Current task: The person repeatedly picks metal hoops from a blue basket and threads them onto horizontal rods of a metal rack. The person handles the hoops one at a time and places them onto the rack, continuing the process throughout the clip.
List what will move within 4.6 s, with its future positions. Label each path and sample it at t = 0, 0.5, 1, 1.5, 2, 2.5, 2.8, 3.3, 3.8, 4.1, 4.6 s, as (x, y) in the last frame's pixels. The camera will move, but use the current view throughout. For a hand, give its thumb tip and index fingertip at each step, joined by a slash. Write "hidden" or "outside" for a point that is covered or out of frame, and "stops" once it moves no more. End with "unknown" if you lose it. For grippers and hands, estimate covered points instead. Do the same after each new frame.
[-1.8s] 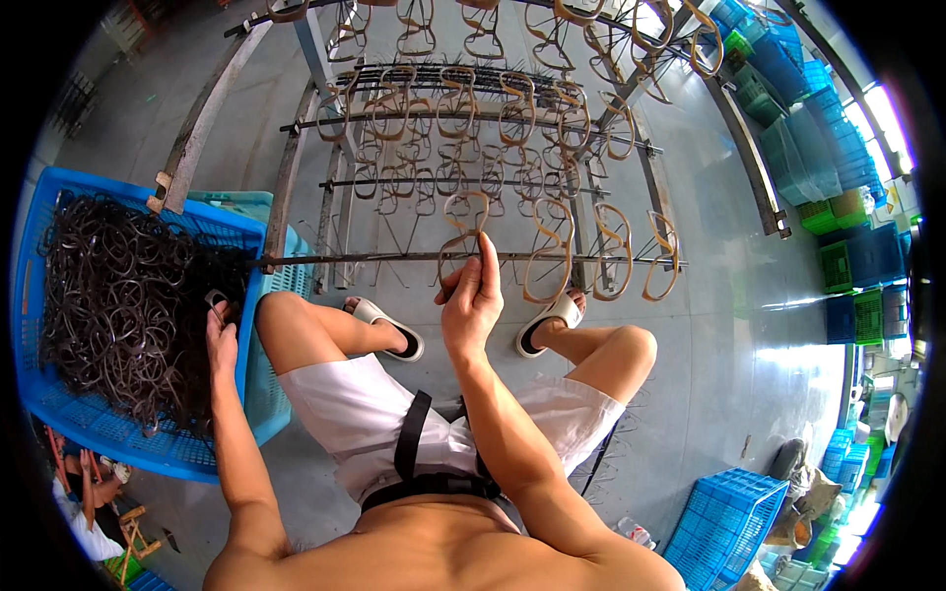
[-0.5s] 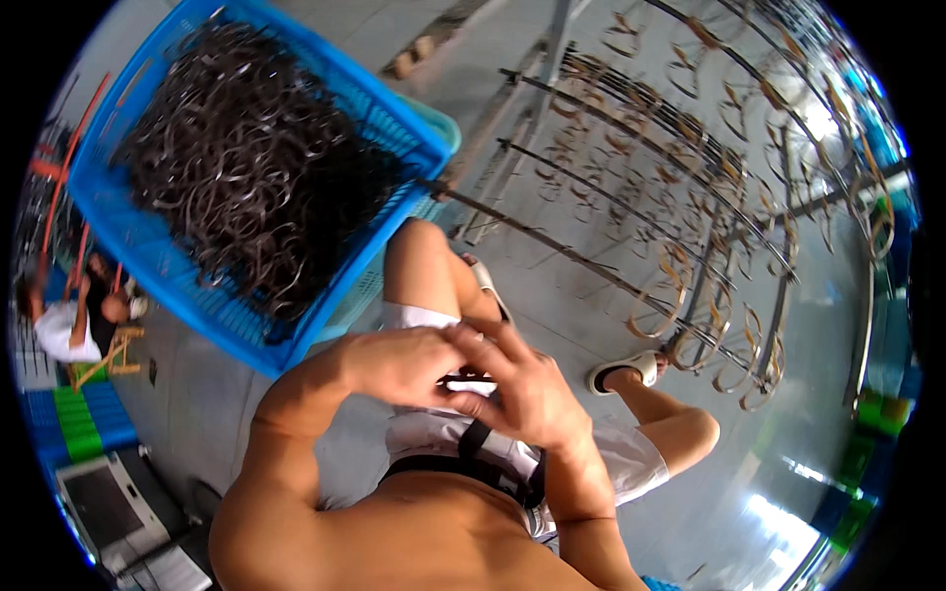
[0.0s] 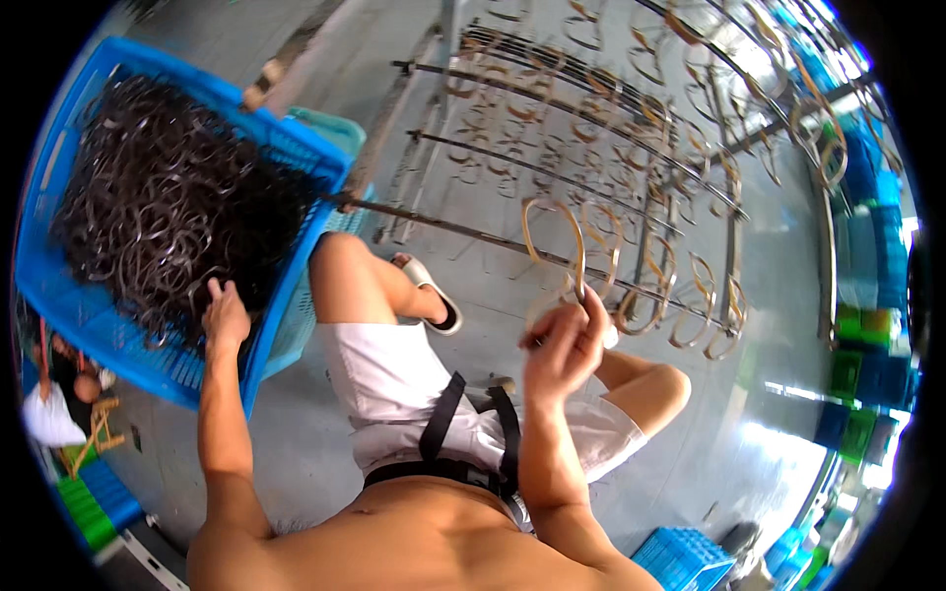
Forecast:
brown eyeglass frame: (554, 263) (524, 240) (523, 236) (505, 228) (504, 226) (515, 243) stops
brown eyeglass frame: hidden (234, 265) (244, 261) (229, 272) (240, 270) (242, 275) (257, 281) (338, 239) (490, 226) (458, 215) (453, 205)
brown eyeglass frame: hidden hidden hidden hidden hidden hidden (233, 297) (322, 293) (362, 274) (358, 318) (380, 257)
left hand: (239, 305)/(228, 284) (217, 266)/(207, 235) (224, 269)/(222, 252) (225, 270)/(224, 269) (222, 265)/(224, 258) (204, 285)/(210, 272) (213, 292)/(226, 280) (328, 311)/(322, 300) (371, 304)/(361, 301) (315, 263)/(324, 272) (405, 232)/(388, 199)
right hand: (573, 309)/(580, 283) (536, 257)/(546, 238) (532, 254)/(544, 235) (507, 251)/(526, 225) (505, 248)/(526, 222) (500, 277)/(551, 247) (295, 291)/(297, 238) (357, 267)/(346, 256) (500, 258)/(505, 240) (462, 230)/(481, 213) (460, 223)/(474, 205)

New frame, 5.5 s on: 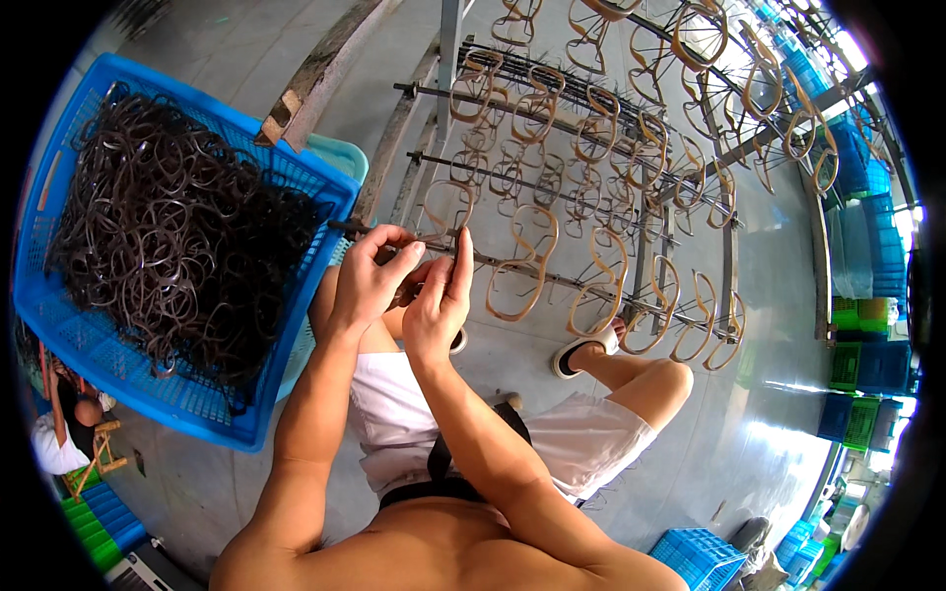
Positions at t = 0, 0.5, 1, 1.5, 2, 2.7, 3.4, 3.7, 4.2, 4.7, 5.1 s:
brown eyeglass frame: (446, 232) (433, 233) (438, 235) (435, 236) (431, 237) (446, 261) (435, 251) (435, 251) (435, 251) (435, 251) hidden
brown eyeglass frame: (399, 281) (392, 285) (390, 279) (406, 264) (405, 266) (383, 318) (362, 373) (389, 315) (394, 333) (533, 428) (644, 398)
dark metal rod with prongs: (532, 273) (532, 273) (532, 273) (532, 273) (532, 273) (532, 273) (532, 273) (532, 273) (551, 272) stops
left hand: (417, 252)/(413, 248) (400, 243)/(414, 242) (386, 215)/(406, 236) (423, 201)/(422, 220) (401, 194)/(410, 224) (430, 251)/(436, 252) (359, 298)/(363, 300) (395, 269)/(396, 277) (394, 309)/(391, 297) (527, 344)/(527, 353) (618, 324)/(624, 335)
right hand: (434, 264)/(464, 232) (425, 263)/(450, 227) (433, 262)/(454, 229) (432, 270)/(454, 236) (426, 274)/(457, 240) (450, 260)/(440, 247) (418, 310)/(420, 314) (569, 380)/(565, 358) (673, 307)/(676, 306) (567, 432)/(571, 392) (629, 412)/(625, 375)

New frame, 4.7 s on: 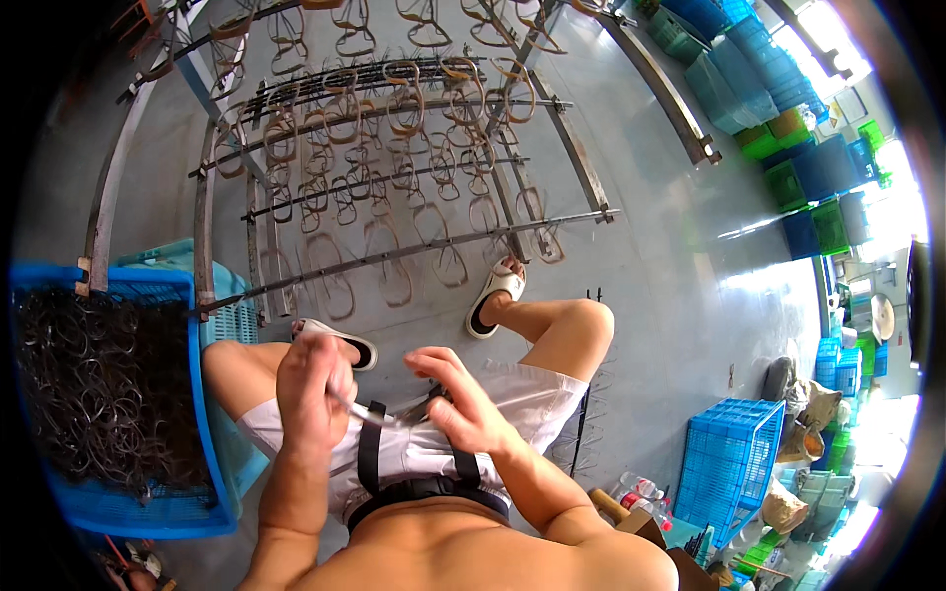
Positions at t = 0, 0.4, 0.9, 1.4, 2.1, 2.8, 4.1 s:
brown eyeglass frame: (381, 412) (499, 330) (548, 308) (626, 215) (561, 212) stops
left hand: (324, 340)/(332, 347) (408, 275)/(426, 281) (527, 331)/(535, 317) (460, 257)/(452, 235) (443, 252)/(440, 244) (443, 249)/(439, 242) (449, 247)/(445, 237)
right hand: (428, 402)/(414, 360) (487, 353)/(470, 317) (569, 323)/(577, 298) (638, 244)/(635, 226) (583, 233)/(578, 213) (574, 239)/(573, 212) (567, 230)/(569, 206)

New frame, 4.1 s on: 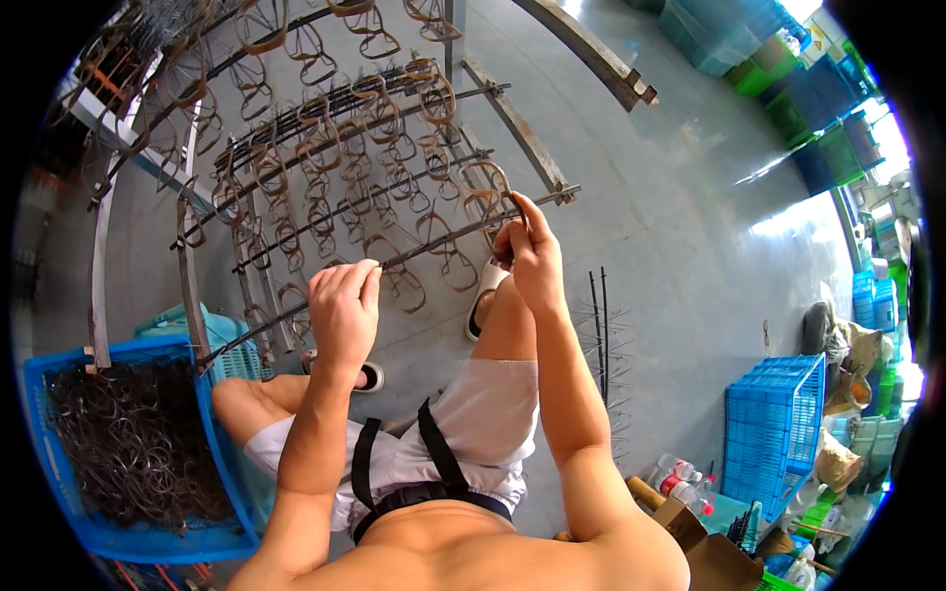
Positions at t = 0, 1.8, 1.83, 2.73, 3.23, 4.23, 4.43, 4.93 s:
brown eyeglass frame: hidden (280, 395) (286, 368) (441, 229) (440, 229) (432, 234) (420, 240) (420, 240)
brown eyeglass frame: hidden hidden hidden (202, 428) (241, 402) (229, 407) (245, 402) (304, 384)
left hand: (378, 273)/(374, 265) (200, 419)/(182, 417) (205, 426)/(193, 424) (167, 425)/(165, 411) (196, 367)/(201, 365) (190, 384)/(196, 380) (218, 395)/(220, 380) (259, 356)/(269, 358)
right hand: (513, 225)/(512, 197) (305, 383)/(298, 375) (323, 362)/(312, 350) (473, 233)/(466, 219) (466, 236)/(461, 220) (450, 249)/(457, 222) (348, 352)/(346, 309) (332, 430)/(325, 352)

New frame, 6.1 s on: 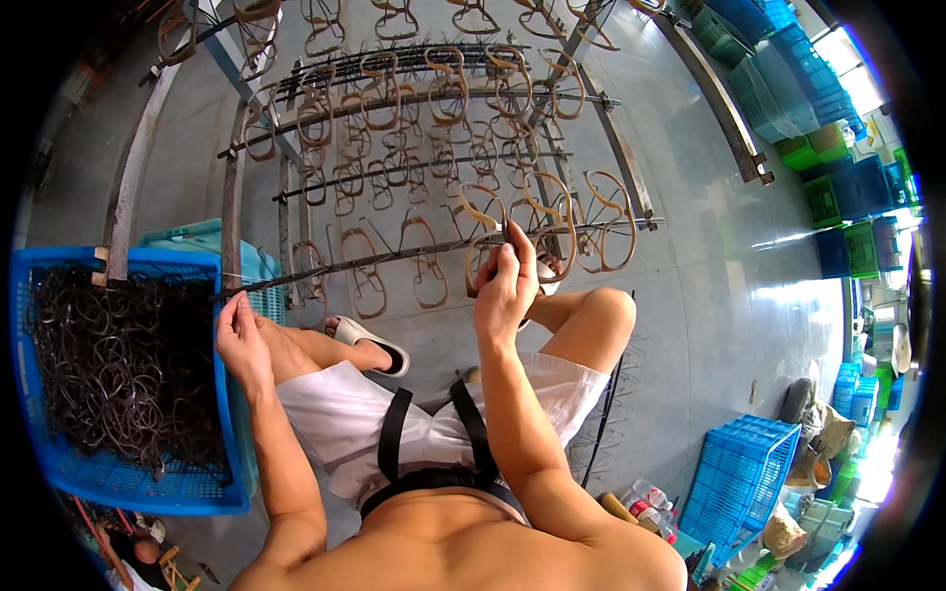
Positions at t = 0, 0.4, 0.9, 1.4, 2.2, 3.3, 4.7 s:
brown eyeglass frame: hidden hidden hidden hidden hidden (212, 383) (456, 250)
left hand: (241, 300)/(243, 295) (237, 304)/(237, 303) (236, 305)/(238, 307) (238, 305)/(242, 301) (195, 344)/(183, 340) (193, 390)/(182, 379) (149, 410)/(149, 393)
right hand: (506, 247)/(506, 222) (502, 248)/(508, 222) (506, 244)/(509, 221) (477, 251)/(486, 220) (493, 269)/(523, 237) (224, 375)/(240, 334) (474, 284)/(471, 260)

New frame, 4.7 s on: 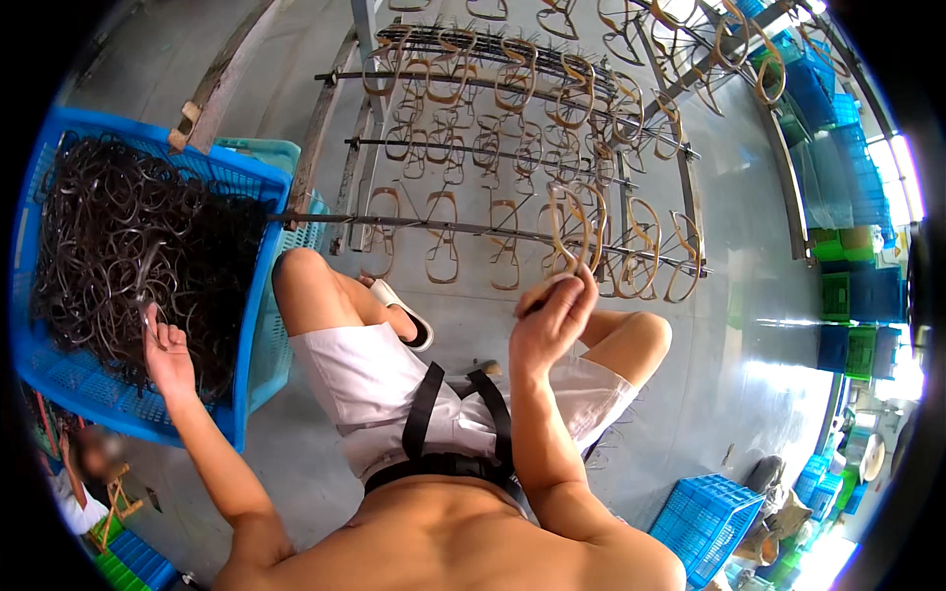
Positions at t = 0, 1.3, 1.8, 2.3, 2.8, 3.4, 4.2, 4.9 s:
brown eyeglass frame: (562, 244) (490, 219) (493, 219) (505, 230) stops
brown eyeglass frame: (148, 281) (316, 212) (316, 215) (363, 361) (442, 227) (433, 216) (414, 216) (421, 226)
brown eyeglass frame: hidden hidden hidden hidden hidden (206, 300) (214, 300) (215, 273)
left hand: (153, 321)/(156, 303) (293, 237)/(306, 238) (292, 237)/(306, 238) (354, 347)/(352, 328) (239, 303)/(233, 297) (211, 294)/(210, 293) (204, 293)/(204, 284) (177, 300)/(182, 290)
right hand: (565, 279)/(565, 257) (501, 240)/(507, 216) (499, 237)/(517, 212) (410, 342)/(400, 304) (449, 246)/(469, 212) (441, 239)/(455, 210) (417, 244)/(433, 207) (399, 285)/(428, 240)

